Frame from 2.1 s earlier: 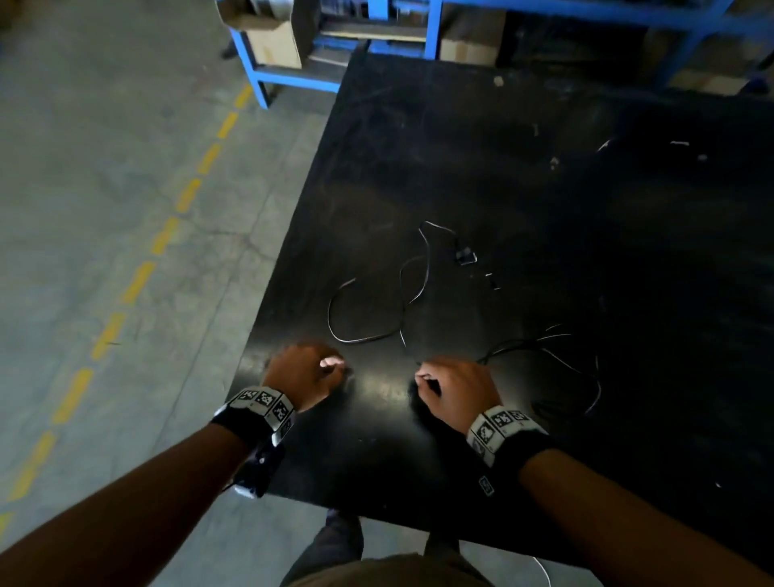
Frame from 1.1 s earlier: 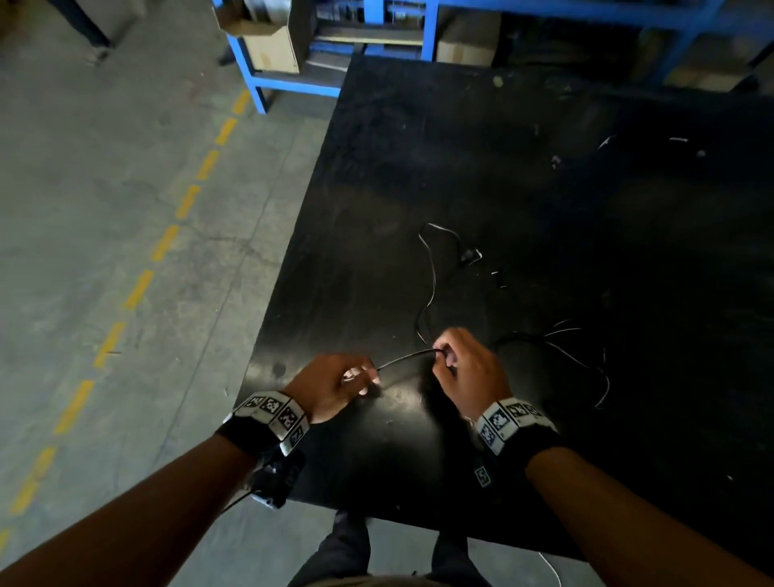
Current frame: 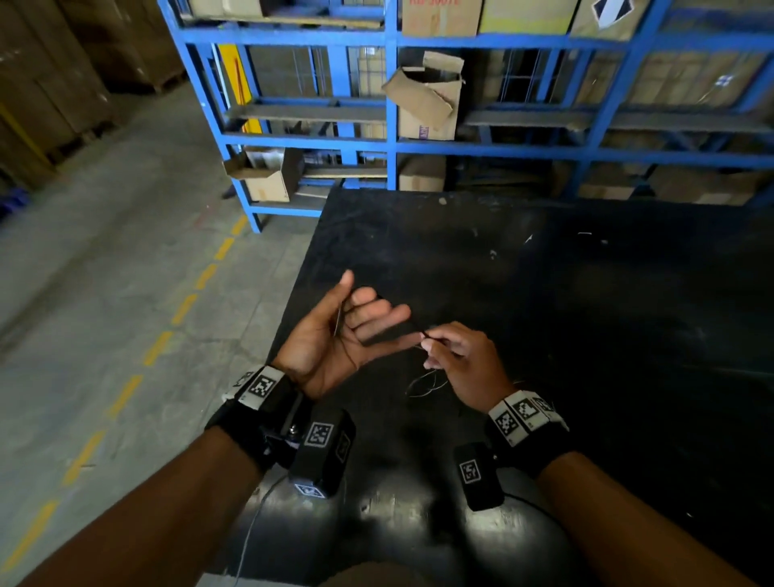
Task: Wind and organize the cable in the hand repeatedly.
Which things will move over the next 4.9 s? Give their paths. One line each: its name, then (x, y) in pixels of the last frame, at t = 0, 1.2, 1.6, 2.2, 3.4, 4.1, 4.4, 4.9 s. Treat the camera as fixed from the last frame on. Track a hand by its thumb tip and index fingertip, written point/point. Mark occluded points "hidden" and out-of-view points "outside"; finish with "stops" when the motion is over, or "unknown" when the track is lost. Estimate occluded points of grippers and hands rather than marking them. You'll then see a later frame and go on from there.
thin black cable: (423, 369) (448, 315) (485, 413) (437, 270) (457, 264) (391, 213) (423, 245) (436, 250)
left hand: (347, 278)/(371, 299) (348, 209)/(375, 207) (424, 271)/(434, 273) (417, 202)/(466, 192) (456, 259)/(484, 274) (361, 155)/(394, 143) (421, 232)/(442, 246) (418, 202)/(472, 202)
right hand: (426, 341)/(416, 337) (477, 328)/(472, 321) (487, 248)/(481, 238) (468, 253)/(455, 247) (487, 200)/(481, 195) (449, 294)/(439, 286) (468, 256)/(463, 251) (463, 226)/(448, 218)

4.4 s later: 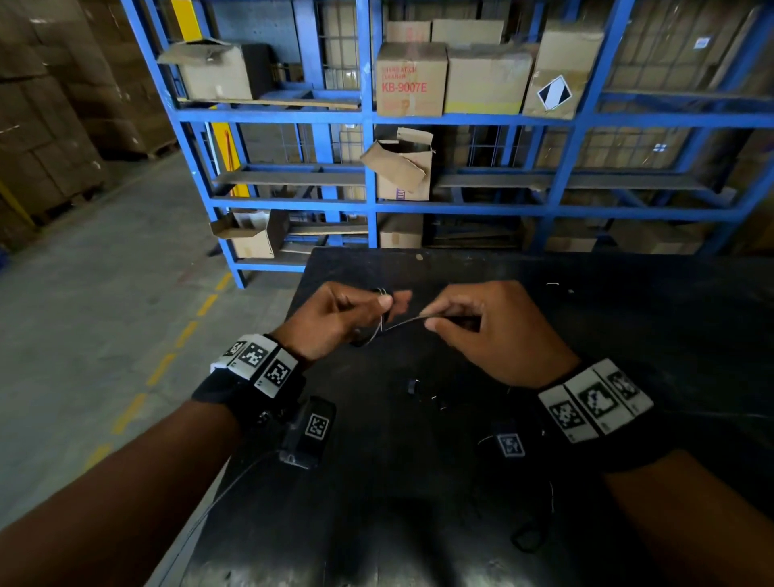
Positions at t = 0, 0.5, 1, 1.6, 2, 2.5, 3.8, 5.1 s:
thin black cable: (383, 317) (395, 321) (360, 285) (391, 344) (381, 292) (372, 267) (356, 285) (364, 278)
left hand: (387, 299)/(407, 312) (379, 278)/(426, 277) (349, 248)/(379, 241) (406, 319)/(425, 334) (367, 246)/(410, 251) (359, 228)/(386, 226) (344, 242)/(376, 249) (347, 238)/(377, 241)
right hand: (429, 321)/(424, 317) (424, 294)/(410, 288) (403, 360)/(394, 361) (416, 282)/(412, 277) (433, 274)/(420, 279) (398, 338)/(392, 335) (410, 343)/(415, 342) (458, 375)/(439, 373)

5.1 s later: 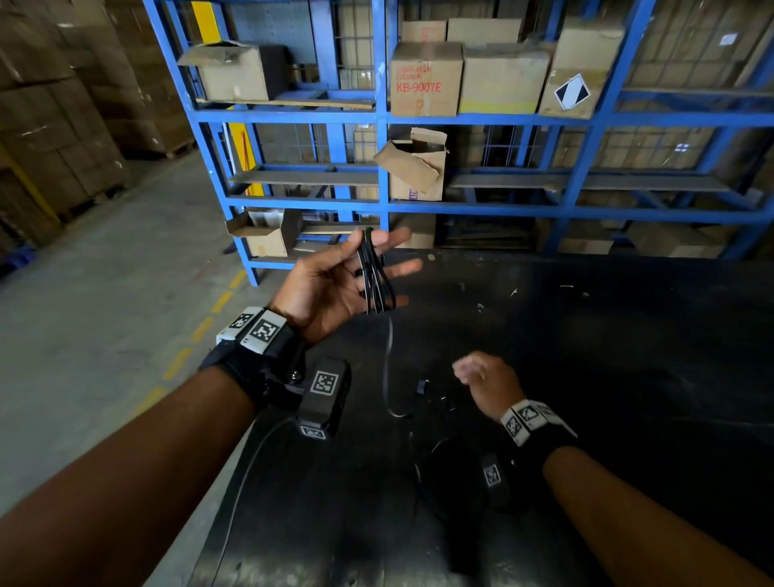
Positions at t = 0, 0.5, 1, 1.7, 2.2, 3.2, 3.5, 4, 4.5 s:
thin black cable: (376, 278) (368, 282) (353, 297) (394, 343) (375, 274) (404, 327) (385, 278) (379, 317) (390, 329)
left hand: (359, 239)/(389, 242) (350, 243)/(382, 240) (365, 273)/(356, 307) (385, 312)/(417, 324) (356, 239)/(388, 233) (392, 289)/(434, 294) (361, 243)/(400, 238) (382, 300)/(378, 336) (378, 292)/(423, 305)
right hand: (468, 376)/(449, 374) (394, 326)/(376, 326) (382, 332)/(387, 343) (412, 298)/(404, 297) (393, 344)/(376, 347) (418, 290)/(414, 285) (396, 339)/(380, 337) (410, 318)/(408, 316) (414, 291)/(402, 289)

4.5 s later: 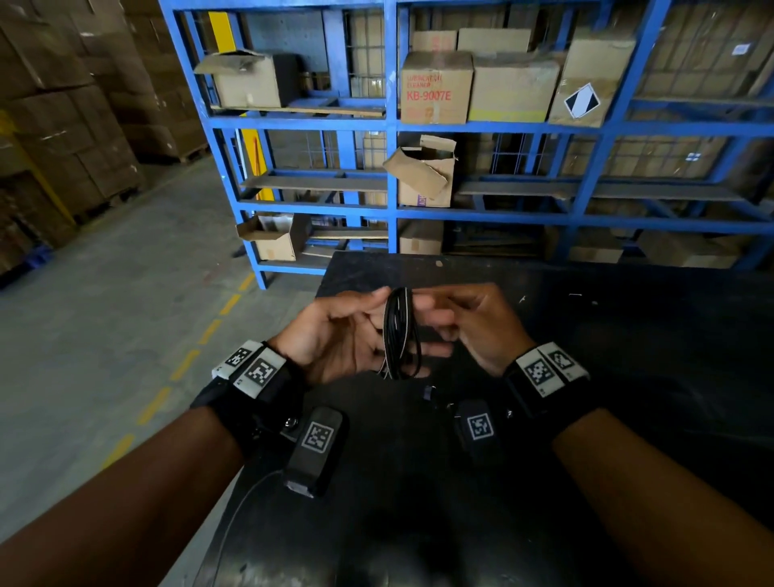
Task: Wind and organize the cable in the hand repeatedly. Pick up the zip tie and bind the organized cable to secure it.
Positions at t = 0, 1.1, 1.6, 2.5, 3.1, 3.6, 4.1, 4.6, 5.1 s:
thin black cable: (400, 334) (398, 359) (389, 317) (405, 354) (412, 377) (416, 419) (408, 463) (396, 441) (399, 432)
left hand: (388, 297)/(433, 311) (399, 330)/(424, 354) (368, 276)/(411, 279) (412, 330)/(422, 358) (414, 341)/(433, 359) (414, 382)/(415, 406) (413, 429)/(415, 447) (398, 414)/(392, 437) (395, 410)/(390, 431)
right hand: (424, 297)/(412, 294) (431, 312)/(425, 302) (411, 344)/(406, 336) (424, 353)/(420, 350) (434, 366)/(433, 343) (436, 397)/(434, 382) (428, 453)/(425, 435) (453, 415)/(464, 412) (464, 416)/(463, 415)

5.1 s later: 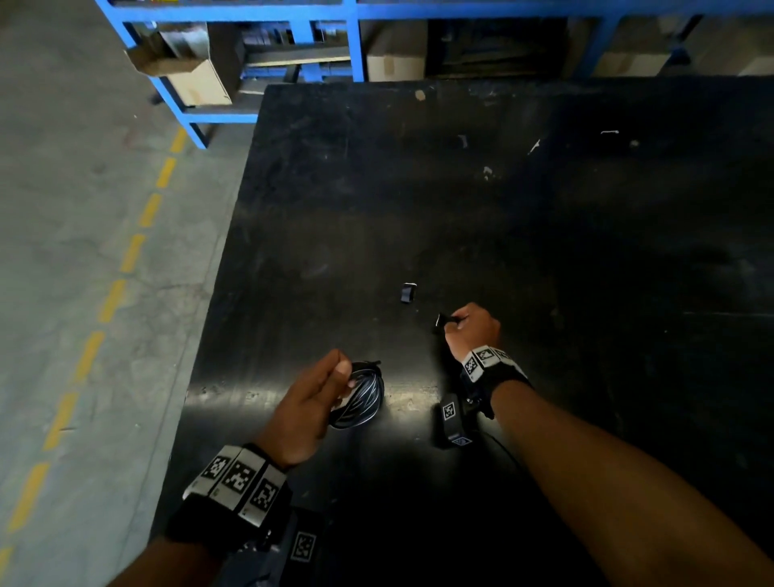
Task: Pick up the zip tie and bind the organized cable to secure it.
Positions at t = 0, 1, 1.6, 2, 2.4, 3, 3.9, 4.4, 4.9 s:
thin black cable: (358, 395) (386, 387) (372, 383) (359, 374) (370, 365) (386, 380) (389, 393) (377, 408) (376, 470)
small black cable tie: (445, 321) (406, 382) (392, 385) (382, 382) (392, 370) (397, 372) (390, 339) (384, 346) (402, 426)
left hand: (349, 365)/(345, 390) (363, 356)/(371, 380) (354, 363)/(359, 380) (341, 363)/(343, 361) (358, 369)/(362, 374) (386, 399)/(389, 402) (374, 382)/(374, 390) (361, 378)/(365, 386) (382, 440)/(370, 451)
right hand: (452, 324)/(450, 321) (396, 390)/(417, 393) (390, 396)/(396, 403) (382, 385)/(389, 393) (401, 384)/(414, 376) (398, 383)/(419, 387) (412, 384)/(427, 382) (414, 419)/(412, 405) (415, 441)/(419, 433)

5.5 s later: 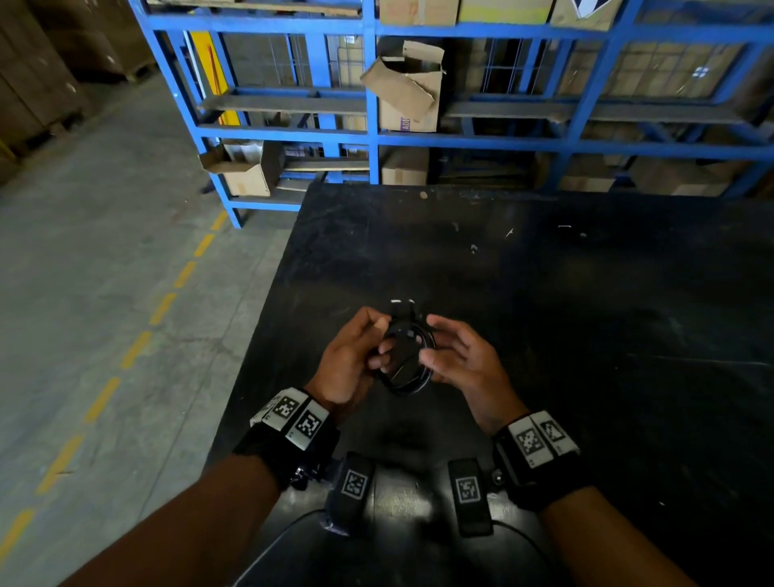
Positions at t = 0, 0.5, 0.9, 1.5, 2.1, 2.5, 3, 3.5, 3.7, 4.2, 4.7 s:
thin black cable: (405, 357) (405, 326) (401, 369) (402, 389) (364, 380) (353, 379) (352, 365) (374, 355) (380, 354) (390, 359) (398, 350)
small black cable tie: (402, 311) (369, 303) (374, 384) (381, 424) (357, 414) (349, 410) (353, 398) hidden hidden hidden hidden
small black cable tie: (412, 328) (412, 328) (412, 328) (412, 328) (412, 328) (413, 329) (390, 332) (381, 362) (391, 368) (390, 335) (399, 320)
left hand: (386, 323)/(385, 334) (372, 321)/(375, 326) (382, 348)/(379, 323) (397, 360)/(397, 368) (358, 361)/(357, 366) (344, 360)/(343, 363) (340, 351)/(338, 351) (364, 336)/(362, 338) (373, 337)/(372, 335) (382, 346)/(379, 336) (392, 337)/(401, 335)
right hand: (421, 355)/(428, 322) (426, 341)/(425, 332) (421, 361)/(418, 356) (414, 372)/(419, 358) (426, 335)/(427, 336) (407, 339)/(409, 331) (399, 344)/(400, 337) (386, 374)/(386, 368) (388, 377)/(390, 369) (397, 381)/(395, 368) (405, 367)/(406, 357)

